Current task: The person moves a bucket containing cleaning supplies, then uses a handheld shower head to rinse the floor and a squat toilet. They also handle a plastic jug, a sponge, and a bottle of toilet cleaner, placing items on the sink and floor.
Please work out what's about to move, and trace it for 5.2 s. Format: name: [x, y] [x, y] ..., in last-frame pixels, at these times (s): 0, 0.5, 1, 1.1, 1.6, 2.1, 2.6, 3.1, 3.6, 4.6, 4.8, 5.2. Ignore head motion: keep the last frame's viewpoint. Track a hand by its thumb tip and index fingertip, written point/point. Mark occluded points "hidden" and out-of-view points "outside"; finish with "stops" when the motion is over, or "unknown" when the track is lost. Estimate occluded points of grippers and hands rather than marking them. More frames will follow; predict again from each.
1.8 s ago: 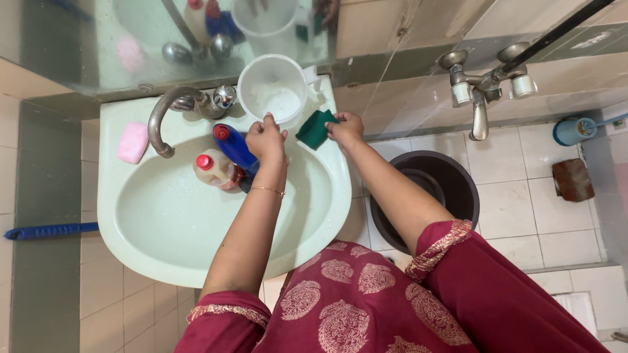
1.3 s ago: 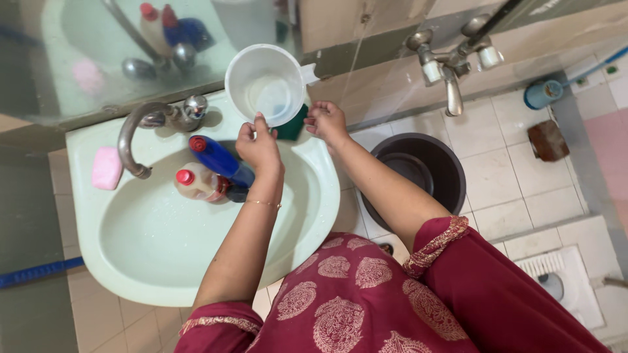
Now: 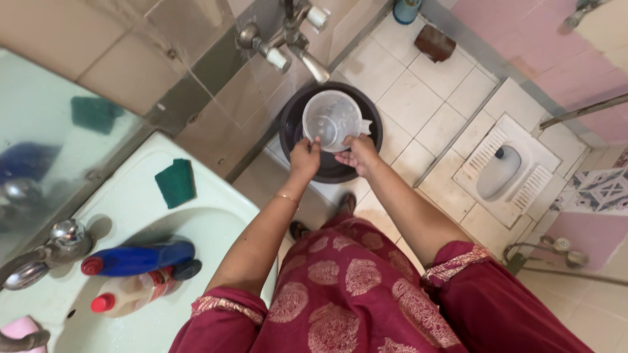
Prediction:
translucent plastic jug: [333, 121] [341, 113] [328, 132] [325, 134] [329, 124] stops
white and chrome tap knob: [279, 60] [279, 60] [279, 60] [279, 60] [279, 60] [275, 79] [280, 72] [265, 63] stops
left hand: [318, 138]/[313, 146] [323, 130]/[319, 132] [308, 146]/[308, 148] [303, 145]/[304, 146] [284, 78]/[262, 80] [269, 75]/[278, 80] [287, 73]/[277, 87] [285, 111]/[289, 116] [287, 142]/[291, 142] [293, 143]/[298, 141] [296, 141]/[300, 140] [302, 138]/[306, 137]
right hand: [344, 141]/[345, 135] [349, 128]/[350, 128] [334, 138]/[336, 138] [331, 138]/[331, 139] [319, 100]/[317, 99] [338, 105]/[333, 109] [340, 107]/[333, 113] [315, 65]/[307, 76] [302, 49]/[299, 51] [299, 45]/[300, 54] [298, 49]/[298, 54] [301, 64]/[300, 68]

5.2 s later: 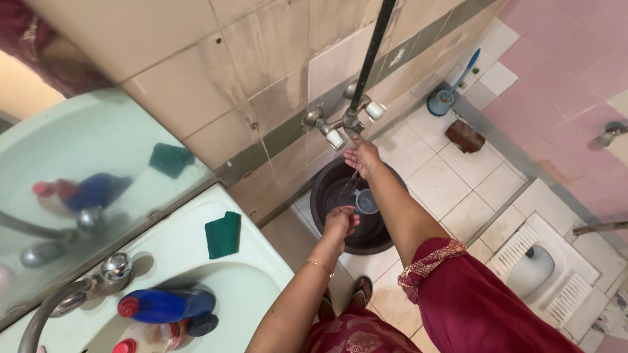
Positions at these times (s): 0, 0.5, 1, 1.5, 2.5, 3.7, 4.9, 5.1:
white and chrome tap knob: [335, 139] [335, 139] [335, 139] [322, 145] [326, 142] [334, 143] stops
left hand: [349, 209]/[353, 209] [352, 191]/[343, 185] [364, 184]/[358, 170] [331, 143]/[312, 155] [325, 139]/[314, 150] [335, 138]/[319, 156] [332, 136]/[324, 152] [337, 137]/[323, 153]
right hand: [355, 137]/[352, 140] [346, 161]/[350, 156] [365, 174]/[364, 174] [362, 171]/[353, 176] [359, 172]/[350, 174] [365, 187]/[357, 192] [368, 190]/[360, 195] [371, 191]/[362, 197]

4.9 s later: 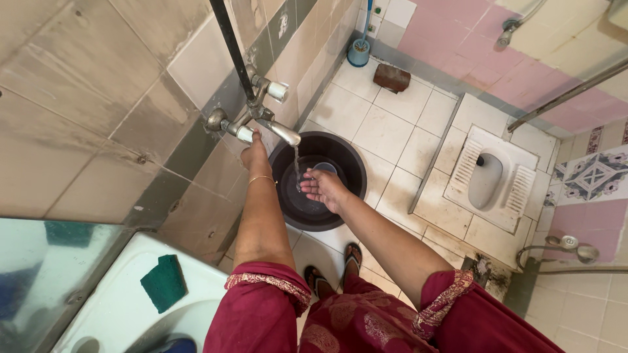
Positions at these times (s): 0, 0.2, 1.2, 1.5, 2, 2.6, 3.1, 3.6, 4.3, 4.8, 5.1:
white and chrome tap knob: [246, 134] [249, 134] [260, 145] [260, 145] [260, 145] hidden hidden hidden hidden hidden hidden
left hand: [257, 129]/[257, 147] [261, 128]/[256, 148] [335, 152]/[332, 157] [383, 180]/[383, 170] [489, 239]/[510, 221] [613, 298]/outside [614, 295]/outside [491, 271]/[502, 267] [505, 261]/[520, 251] [573, 236]/[581, 227] [569, 197]/[567, 195]
right hand: [310, 170]/[305, 178] [312, 170]/[308, 178] [334, 159]/[328, 163] [386, 174]/[382, 172] [493, 219]/[486, 215] outside outside [615, 309]/[590, 309] [587, 308]/[574, 314] [587, 268]/[589, 276] [592, 225]/[587, 239]

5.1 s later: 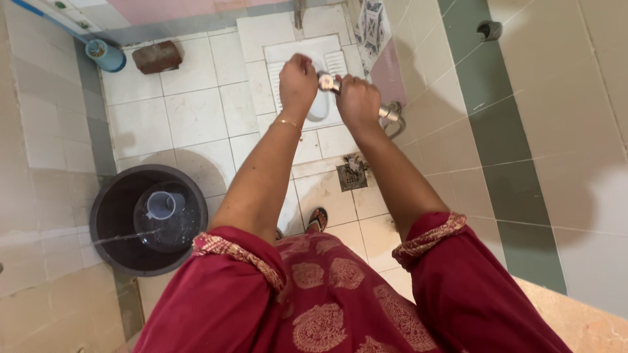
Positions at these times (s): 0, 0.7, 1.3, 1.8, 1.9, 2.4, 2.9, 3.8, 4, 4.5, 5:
chrome handheld shower head: [348, 92] [317, 117] [312, 119] [308, 106] [317, 95] [402, 64] [455, 32] [455, 73] [472, 79] [480, 131] [462, 173]
left hand: [309, 66]/[309, 65] [283, 92]/[281, 90] [248, 107]/[248, 103] [258, 128]/[256, 123] [263, 126]/[263, 121] [279, 117]/[279, 113] [296, 121]/[296, 117] [327, 122]/[327, 116] [323, 130]/[322, 124] [317, 146]/[315, 139] [338, 158]/[336, 151]
right hand: [339, 78]/[346, 91] [309, 104]/[316, 110] [301, 109]/[309, 115] [299, 100]/[310, 109] [306, 86]/[316, 97] [386, 67]/[391, 69] [423, 35]/[429, 40] [428, 75]/[435, 78] [440, 78]/[448, 82] [447, 121]/[453, 126] [431, 148]/[434, 150]

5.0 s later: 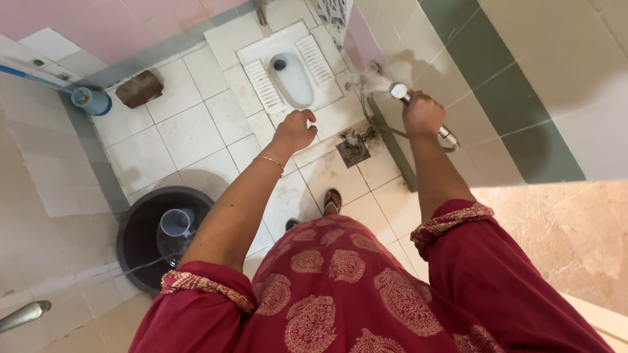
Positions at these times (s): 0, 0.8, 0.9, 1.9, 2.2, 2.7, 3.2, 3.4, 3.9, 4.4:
chrome handheld shower head: [414, 104] [402, 144] [389, 152] [357, 98] [352, 91] [335, 93] [302, 103] [304, 102] [301, 102] [295, 98]
left hand: [314, 129]/[312, 122] [280, 145]/[279, 141] [280, 149]/[278, 143] [281, 168]/[279, 160] [291, 166]/[290, 159] [288, 169]/[284, 161] [263, 107]/[249, 84] [262, 118]/[255, 88] [258, 111]/[262, 86] [255, 109]/[259, 84]
right hand: [409, 98]/[413, 100] [388, 140]/[399, 141] [379, 147]/[388, 147] [350, 93]/[357, 93] [341, 90]/[348, 87] [325, 94]/[331, 91] [290, 99]/[298, 98] [290, 96]/[300, 101] [291, 103]/[293, 98] [288, 100]/[291, 98]

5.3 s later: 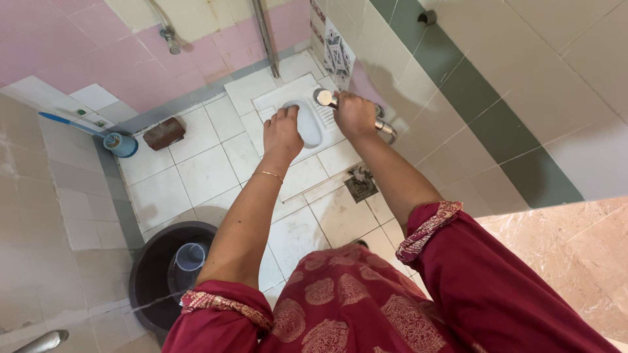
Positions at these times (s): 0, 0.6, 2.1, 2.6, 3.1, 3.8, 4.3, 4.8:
chrome handheld shower head: [342, 107] [337, 112] [394, 79] [402, 80] [413, 96] [394, 129] [360, 151] [351, 93]
left hand: [290, 134]/[296, 108] [309, 123]/[312, 92] [285, 143]/[284, 130] [282, 148]/[281, 136] [280, 150]/[279, 138] [277, 152]/[276, 141] [273, 154]/[273, 143] [244, 165]/[245, 155]
right hand: [336, 102]/[339, 100] [333, 115]/[334, 113] [390, 81]/[395, 80] [397, 84]/[404, 86] [405, 97]/[411, 101] [391, 129]/[396, 130] [352, 151]/[359, 151] [345, 93]/[351, 97]

